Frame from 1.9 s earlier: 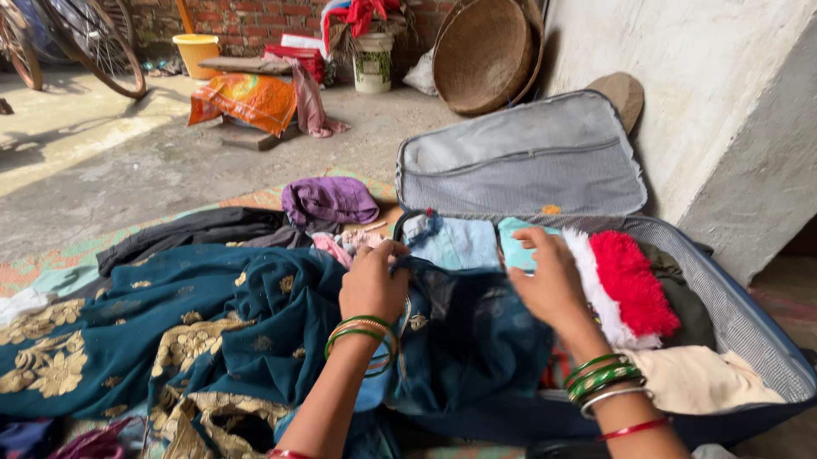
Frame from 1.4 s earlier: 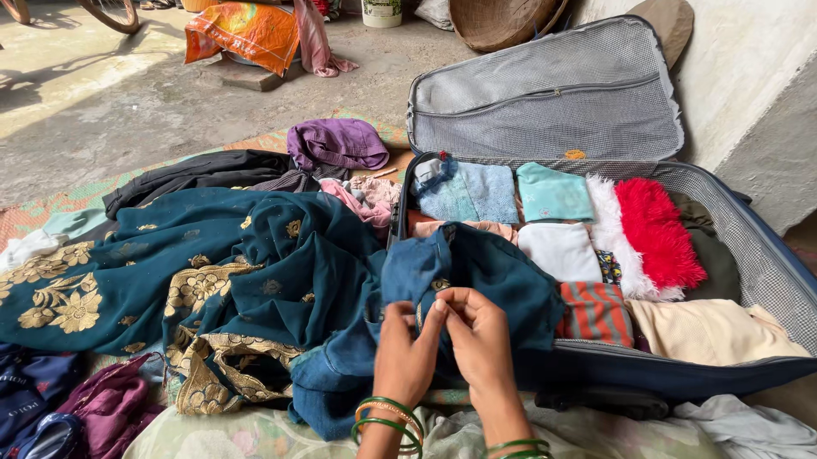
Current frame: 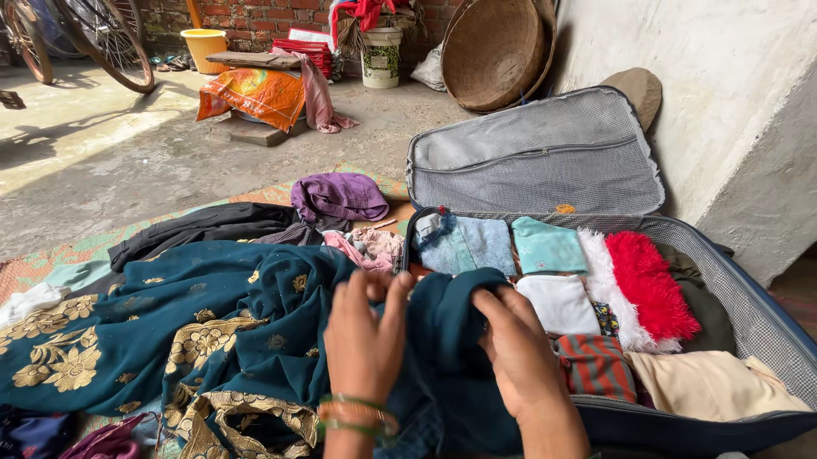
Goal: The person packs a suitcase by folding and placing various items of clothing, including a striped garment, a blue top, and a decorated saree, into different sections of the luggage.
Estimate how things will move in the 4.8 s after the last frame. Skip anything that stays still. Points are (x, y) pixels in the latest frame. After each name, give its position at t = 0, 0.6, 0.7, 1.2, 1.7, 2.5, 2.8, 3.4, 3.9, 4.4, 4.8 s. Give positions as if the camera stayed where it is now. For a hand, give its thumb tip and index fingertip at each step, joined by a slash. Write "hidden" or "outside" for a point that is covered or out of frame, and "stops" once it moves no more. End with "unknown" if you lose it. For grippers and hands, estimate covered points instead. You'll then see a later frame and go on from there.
teal saree blouse with gold ties: (444, 344) (459, 308) (469, 293) (500, 319) (478, 352) (493, 342) (492, 344) (415, 379) (432, 345) (401, 351) (423, 351)
left hand: (407, 280)/(390, 291) (417, 250)/(441, 257) (431, 255)/(441, 244) (474, 256)/(491, 271) (512, 285)/(494, 315) (409, 374)/(398, 370) (413, 374)/(419, 364) (454, 294)/(453, 276) (340, 285)/(354, 262) (329, 259)/(339, 273) (359, 263)/(361, 269)
right hand: (474, 291)/(459, 288) (555, 233)/(532, 217) (537, 245)/(522, 221) (613, 227)/(615, 213) (520, 280)/(531, 249) (571, 259)/(547, 234) (565, 273)/(543, 246) (441, 296)/(445, 289) (526, 274)/(519, 243) (474, 296)/(455, 295) (502, 264)/(479, 261)

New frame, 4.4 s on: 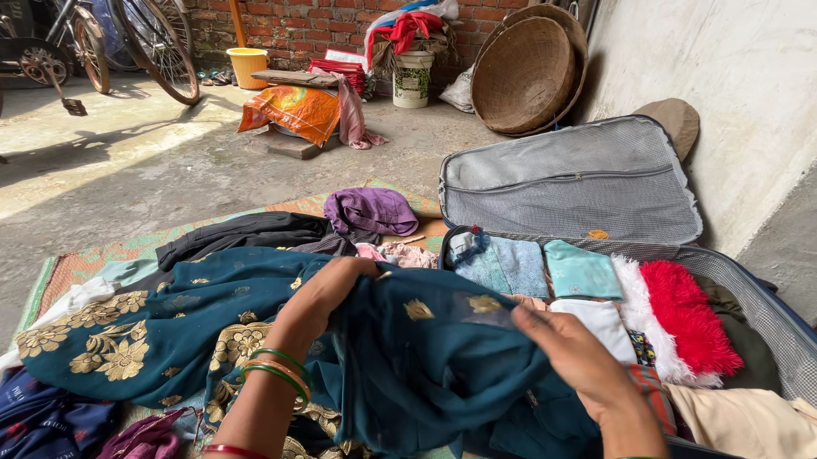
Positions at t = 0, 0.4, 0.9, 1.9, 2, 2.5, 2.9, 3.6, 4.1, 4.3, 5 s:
teal saree blouse with gold ties: (440, 363) (463, 364) (498, 366) (514, 370) (520, 376) (502, 342) (508, 336) (507, 330) (464, 367) (483, 398) (509, 353)
left hand: (374, 269)/(380, 283) (401, 275)/(400, 280) (510, 363)/(516, 351) (519, 316)/(512, 320) (510, 312)/(498, 316) (488, 287)/(456, 184) (443, 255)/(423, 278) (460, 253)/(437, 166) (443, 305)/(413, 227) (465, 309)/(461, 282) (406, 211)/(402, 199)
right hand: (518, 313)/(495, 312) (548, 283)/(523, 279) (506, 287)/(484, 272) (544, 261)/(520, 260) (567, 261)/(544, 258) (533, 273)/(538, 217) (595, 232)/(566, 235) (548, 269)/(529, 231) (480, 286)/(490, 252) (499, 297)/(484, 281) (638, 243)/(640, 241)

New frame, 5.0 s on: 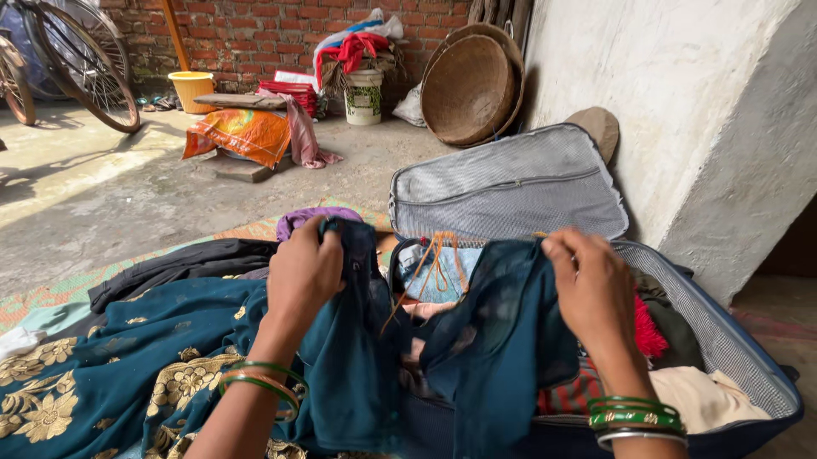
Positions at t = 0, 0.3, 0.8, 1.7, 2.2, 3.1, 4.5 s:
teal saree blouse with gold ties: (440, 357) (511, 284) (482, 307) (499, 313) (483, 358) (471, 360) (486, 355)
left hand: (334, 229)/(333, 217) (395, 143)/(415, 151) (450, 194)/(413, 160) (378, 246)/(371, 247) (441, 362)/(412, 325) (436, 361)/(440, 349) (408, 288)/(407, 262)
right hand: (547, 242)/(552, 239) (631, 120)/(634, 122) (550, 184)/(554, 165) (613, 273)/(605, 253) (521, 361)/(523, 334) (498, 343)/(503, 345) (521, 293)/(518, 291)

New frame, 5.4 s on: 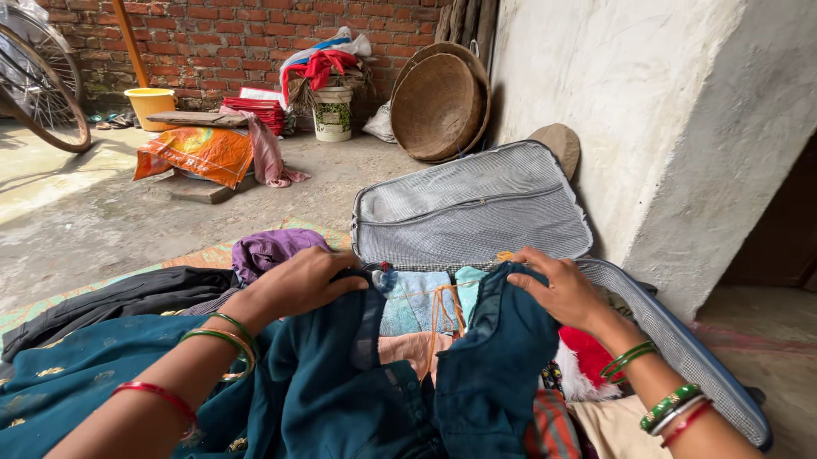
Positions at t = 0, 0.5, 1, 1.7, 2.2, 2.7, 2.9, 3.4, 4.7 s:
teal saree blouse with gold ties: (447, 389) (461, 350) (425, 354) (435, 353) (431, 361) (419, 357) (419, 360) (414, 349) (437, 351)
left hand: (366, 286)/(358, 273) (398, 218)/(387, 217) (420, 328)/(422, 325) (402, 345)/(398, 333) (407, 315)/(409, 303) (409, 329)/(406, 318) (402, 327)/(405, 314) (506, 367)/(495, 344) (438, 375)/(431, 341)
right hand: (512, 281)/(514, 261) (529, 240)/(528, 234) (452, 333)/(451, 328) (450, 419)/(451, 401) (446, 339)/(444, 341) (432, 329)/(429, 323) (421, 330)/(415, 318) (523, 329)/(532, 341) (450, 345)/(445, 330)

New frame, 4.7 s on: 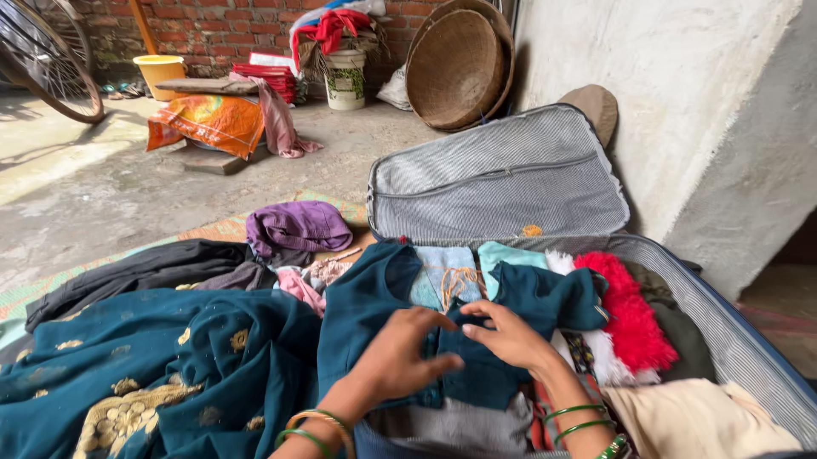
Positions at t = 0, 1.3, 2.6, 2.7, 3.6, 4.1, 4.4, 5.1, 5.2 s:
teal saree blouse with gold ties: (453, 338) (457, 360) (467, 371) (464, 367) (473, 355) (470, 333) (462, 335) (458, 333) (453, 325)
left hand: (454, 366)/(447, 328) (440, 305)/(444, 307) (484, 277)/(479, 274) (475, 274)/(471, 271) (501, 291)/(480, 295) (494, 246)/(473, 241) (493, 287)/(465, 264) (510, 391)/(502, 382) (484, 364)/(477, 357)
right hand: (466, 330)/(461, 313) (574, 373)/(569, 379) (534, 301)/(529, 271) (530, 312)/(518, 280) (577, 292)/(593, 294) (589, 270)/(588, 252) (573, 329)/(573, 304) (582, 403)/(562, 375) (545, 364)/(532, 343)

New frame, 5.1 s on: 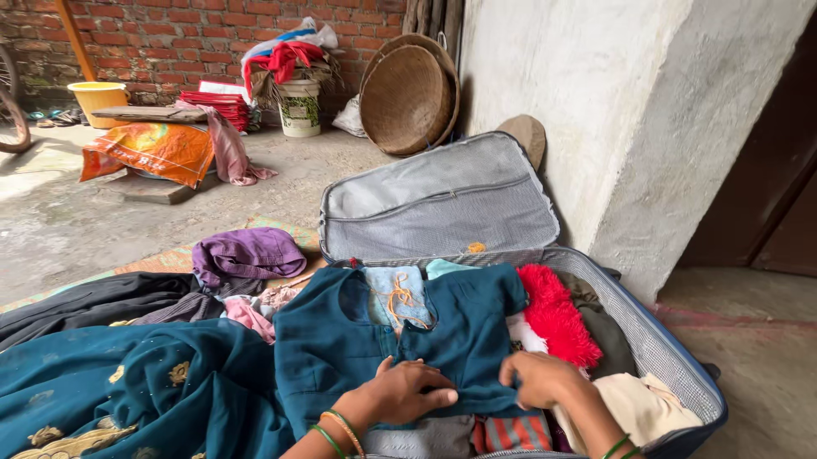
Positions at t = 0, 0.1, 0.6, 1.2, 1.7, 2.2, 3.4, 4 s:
teal saree blouse with gold ties: (408, 347) (403, 339) (404, 350) (413, 347) (397, 344) (445, 331) (479, 341) (468, 332)
left hand: (454, 397)/(449, 390) (430, 373)/(426, 368) (278, 325)/(294, 347) (278, 294)/(272, 311) (261, 259)/(255, 252) (398, 210)/(375, 190) (475, 289)/(464, 275) (497, 358)/(483, 319)
right hand: (524, 405)/(507, 381) (490, 371)/(478, 352) (313, 341)/(319, 309) (333, 345)/(343, 324) (319, 402)/(337, 371) (447, 366)/(447, 303) (522, 352)/(520, 334) (502, 290)/(511, 313)

